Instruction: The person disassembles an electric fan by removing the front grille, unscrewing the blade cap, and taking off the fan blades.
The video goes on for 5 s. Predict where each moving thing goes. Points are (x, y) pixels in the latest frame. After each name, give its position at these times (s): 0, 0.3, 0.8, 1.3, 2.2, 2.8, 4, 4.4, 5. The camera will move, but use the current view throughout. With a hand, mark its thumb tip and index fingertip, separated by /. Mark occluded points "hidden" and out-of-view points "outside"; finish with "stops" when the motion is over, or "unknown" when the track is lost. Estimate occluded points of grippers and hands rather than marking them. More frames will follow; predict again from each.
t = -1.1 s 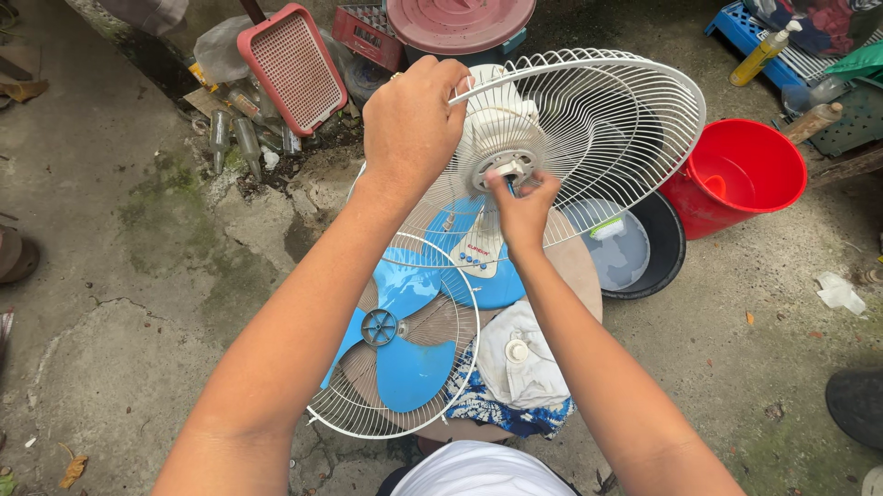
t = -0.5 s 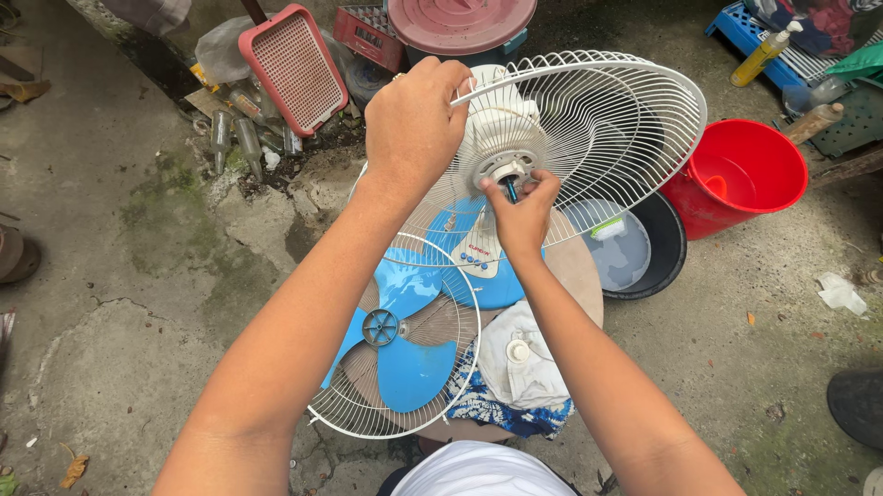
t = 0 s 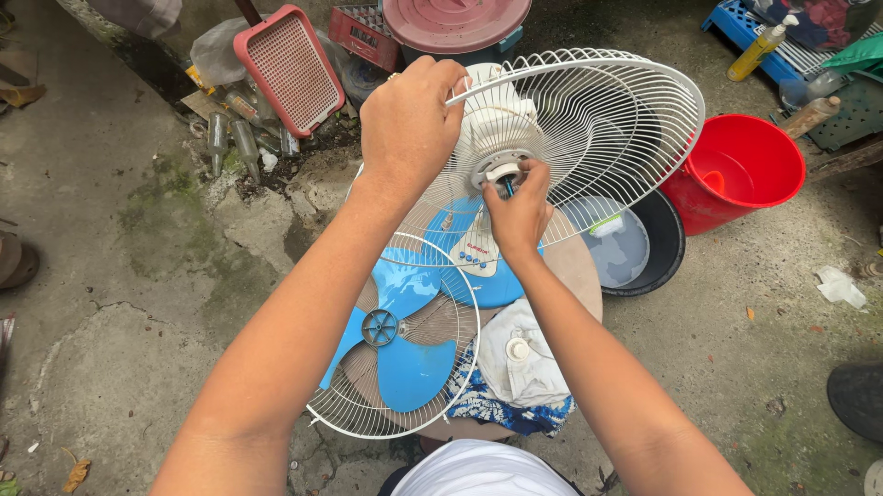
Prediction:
white wire rear fan grille: (528, 153) (528, 154) (529, 153) (530, 154) (526, 157) (523, 158) (523, 207) (487, 243) (394, 303)
white plastic lock nut: (504, 171) (502, 172) (502, 173) (509, 171) (507, 171) (508, 187) (558, 266) (562, 283) (530, 303)
left hand: (463, 85)/(458, 82) (464, 83)/(457, 80) (466, 85)/(459, 80) (468, 84)/(459, 81) (464, 102)/(464, 87) (466, 87)/(459, 84) (423, 156)/(426, 151) (359, 201)/(361, 187) (244, 276)/(252, 275)
right hand: (485, 184)/(528, 167) (511, 160)/(518, 180) (485, 189)/(520, 170) (496, 170)/(523, 178) (497, 167)/(526, 173) (489, 197)/(522, 178) (558, 264)/(570, 249) (559, 281)/(566, 263) (526, 316)/(525, 291)

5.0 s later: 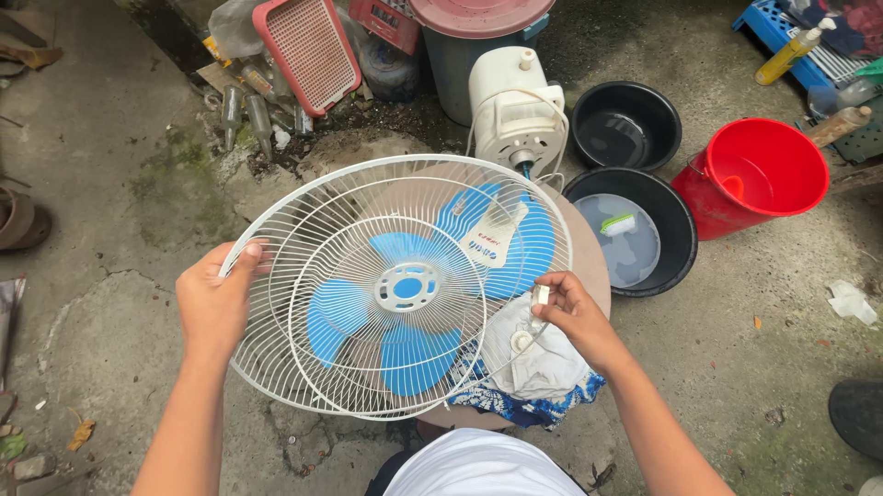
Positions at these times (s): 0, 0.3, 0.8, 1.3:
white wire rear fan grille: (404, 285) (378, 301) (366, 315) (376, 329)
white plastic lock nut: (541, 296) (511, 293) (486, 300) (484, 316)
left hand: (256, 247)/(264, 247) (244, 270)/(253, 271) (256, 321)/(263, 320) (285, 358)/(293, 358)
right hand: (536, 309)/(536, 284) (505, 308)/(507, 284) (481, 308)/(480, 294) (480, 325)/(478, 310)

